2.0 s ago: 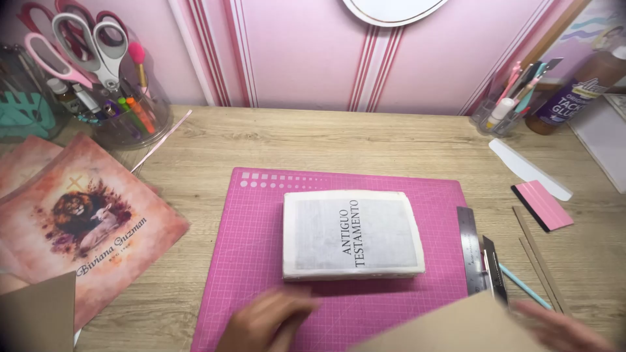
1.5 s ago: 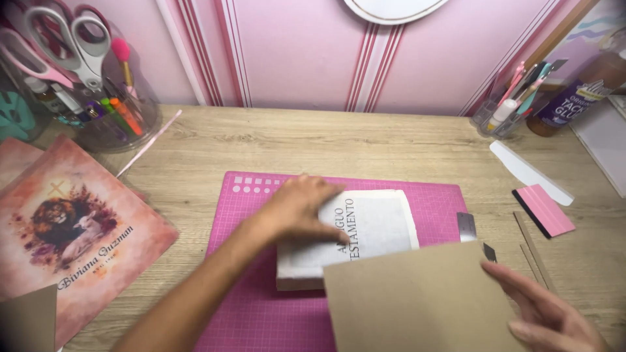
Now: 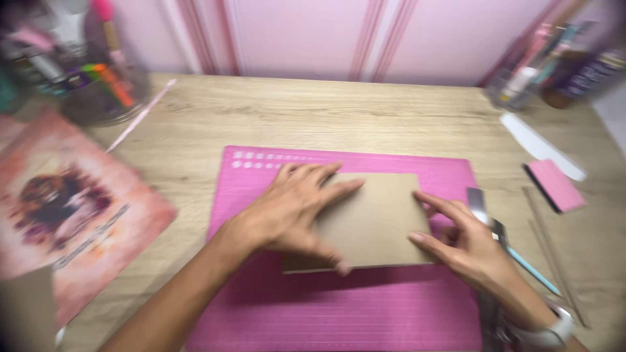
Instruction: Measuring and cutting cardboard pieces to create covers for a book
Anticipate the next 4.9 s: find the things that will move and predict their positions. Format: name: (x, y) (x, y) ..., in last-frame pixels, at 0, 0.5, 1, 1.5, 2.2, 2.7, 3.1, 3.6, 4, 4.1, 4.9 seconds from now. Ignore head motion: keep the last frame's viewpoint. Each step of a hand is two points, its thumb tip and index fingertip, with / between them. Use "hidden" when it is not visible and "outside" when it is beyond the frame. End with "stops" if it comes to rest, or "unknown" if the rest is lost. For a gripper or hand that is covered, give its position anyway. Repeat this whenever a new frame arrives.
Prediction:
smaller brown cardboard panel: (357, 223) (372, 223) (364, 225) (356, 231) (358, 230) (353, 229) (350, 229) (353, 228) (357, 226) (356, 226) (351, 228)
left hand: (343, 275)/(362, 181) (342, 269)/(363, 185) (340, 269)/(362, 185) (344, 264)/(361, 183) (350, 194)/(355, 171) (346, 192)/(350, 175) (346, 188)/(346, 177) (345, 187)/(347, 177) (345, 188)/(349, 179) (347, 190)/(348, 178) (308, 186)/(306, 176)
right hand: (416, 238)/(417, 194) (422, 236)/(416, 186) (418, 237)/(413, 186) (381, 281)/(360, 263) (375, 282)/(358, 269) (377, 275)/(354, 266) (377, 276)/(350, 266) (378, 270)/(351, 264) (382, 273)/(352, 265) (378, 272)/(350, 264) (378, 269)/(350, 265)

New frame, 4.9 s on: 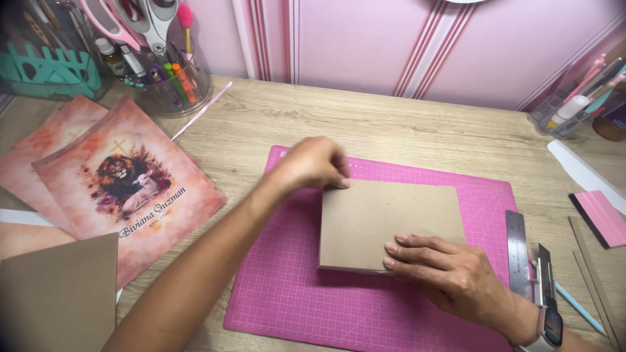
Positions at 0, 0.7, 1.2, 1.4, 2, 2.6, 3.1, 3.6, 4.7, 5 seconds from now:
smaller brown cardboard panel: (393, 228) (401, 229) (405, 234) (403, 241) (413, 223) (434, 129) (442, 135) (442, 135) (450, 126) (499, 101)
larger brown cardboard panel: (59, 297) (59, 297) (59, 297) (59, 297) (59, 297) (59, 297) (59, 297) (59, 297) (111, 301) (131, 302)
thick white coverless book: (379, 270) (379, 270) (379, 270) (379, 270) (379, 270) (379, 270) (395, 235) (318, 129) (291, 114) (291, 114)
left hand: (348, 187)/(347, 178) (430, 189)/(425, 188) (431, 188)/(430, 183) (408, 188)/(416, 166) (353, 224)/(320, 164) (318, 241)/(289, 196) (342, 232)/(325, 210) (284, 117)/(269, 104) unknown
right hand: (414, 271)/(386, 265) (419, 274)/(394, 262) (414, 283)/(394, 268) (416, 276)/(394, 272) (479, 230)/(488, 191) (464, 132)/(478, 121) (454, 238)/(453, 205) (364, 137)/(381, 112) (437, 119)/(446, 78) (523, 69)/(528, 56)

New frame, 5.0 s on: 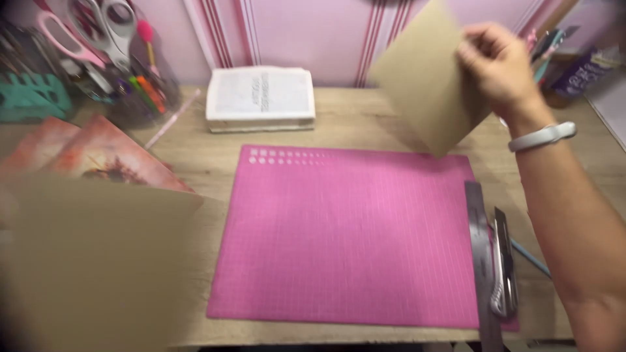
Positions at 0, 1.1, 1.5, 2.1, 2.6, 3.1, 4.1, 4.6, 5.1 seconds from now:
smaller brown cardboard panel: (438, 78) (318, 239) (318, 239) (330, 247) (330, 241) (328, 244) (326, 244) (334, 240) (348, 239)
larger brown cardboard panel: (103, 264) (319, 246) (319, 246) (331, 249) (330, 242) (328, 244) (326, 244) (334, 240) (348, 238)
pink cutting mat: (357, 235) (347, 225) (346, 231) (341, 227) stops
left hand: (102, 310)/(138, 259) (254, 315)/(218, 269) (267, 323)/(250, 290) (288, 309)/(275, 273) (288, 305)/(276, 262) (278, 295)/(272, 260) (278, 295)/(273, 261) (277, 305)/(289, 281) (288, 304)/(292, 285)
right hand: (458, 48)/(461, 36) (336, 177)/(341, 143) (360, 190)/(358, 158) (405, 302)/(416, 266) (400, 289)/(414, 265) (404, 296)/(413, 266) (403, 291)/(412, 263) (408, 291)/(407, 263) (433, 284)/(417, 261)

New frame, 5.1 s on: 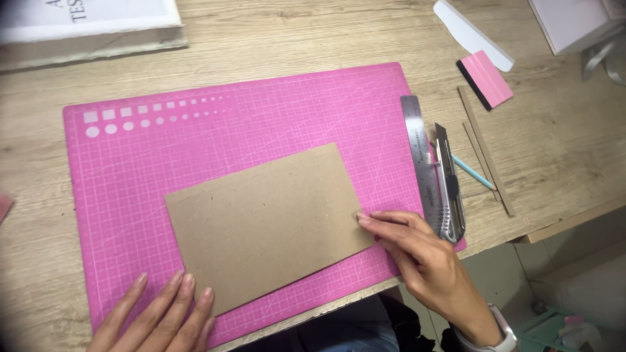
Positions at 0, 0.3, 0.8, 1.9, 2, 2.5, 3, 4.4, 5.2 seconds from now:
smaller brown cardboard panel: (269, 225) (270, 223) (268, 221) (289, 212) (292, 214) (307, 207) (262, 216) (261, 208) (258, 201)
larger brown cardboard panel: (269, 224) (270, 222) (268, 220) (289, 209) (292, 211) (307, 204) (262, 213) (261, 205) (258, 198)
light blue pencil: (473, 173) (473, 173) (473, 173) (473, 173) (473, 173) (473, 173) (473, 173) (166, 142) (346, 106)
left hand: (212, 312)/(209, 291) (210, 318)/(209, 290) (208, 313)/(209, 290) (296, 253)/(283, 243) (318, 242)/(301, 233) (335, 232)/(331, 229) (322, 278)/(315, 222) (316, 234)/(318, 198) (318, 221)/(313, 202)
right hand: (384, 243)/(363, 222) (375, 246)/(363, 215) (374, 243)/(362, 214) (371, 223)/(378, 208) (373, 224)/(378, 208) (399, 255)/(385, 224) (441, 199)/(431, 178) (136, 161)/(149, 179) (322, 120)/(325, 134)

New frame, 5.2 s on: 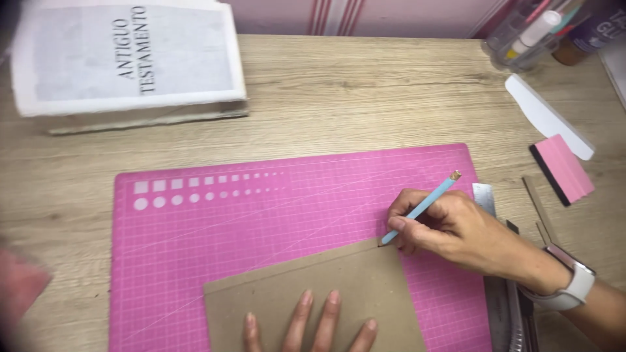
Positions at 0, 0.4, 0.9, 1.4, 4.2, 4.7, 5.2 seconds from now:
smaller brown cardboard panel: (313, 318) (312, 315) (315, 319) (314, 326) outside stops
larger brown cardboard panel: (313, 313) (314, 310) (319, 315) (320, 327) (338, 337) (342, 338) (343, 333)
light blue pencil: (420, 208) (439, 211) (454, 231) outside (547, 272) stops
steel ruler: (494, 293) (494, 293) (494, 293) (494, 293) (420, 334) (423, 334) (390, 318)
black and silver utility knife: (523, 303) (523, 303) (523, 303) (523, 303) hidden hidden outside
left hand: (371, 333)/(372, 318) (371, 333)/(373, 315) (369, 340)/(380, 317) outside/(384, 328) (413, 335)/(403, 267) stops
right hand: (392, 224)/(391, 236) (410, 221)/(407, 234) (423, 241)/(413, 244) outside unknown

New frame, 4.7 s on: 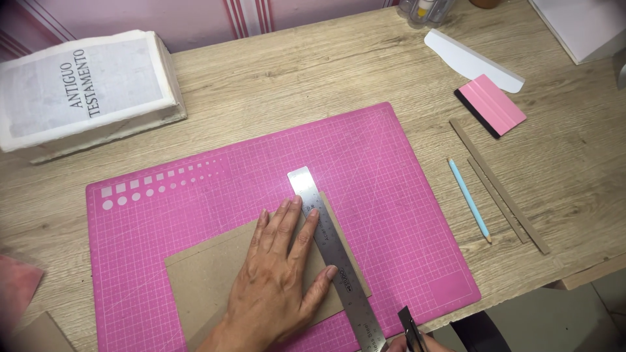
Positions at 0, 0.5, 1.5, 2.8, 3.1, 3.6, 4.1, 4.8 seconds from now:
steel ruler: (340, 264) (343, 268) (345, 266) (347, 299) (349, 303) (347, 310) (347, 301) (347, 302)
black and silver utility knife: hidden (421, 340) (440, 311) (352, 292) outside (330, 235) (380, 346) (325, 235)
left hand: (335, 269)/(316, 211) (336, 268)/(318, 210) (343, 278)/(319, 206) (352, 294)/(315, 218) (353, 295)/(313, 222) (345, 298)/(313, 217) (350, 292)/(316, 216) (347, 291)/(318, 212)

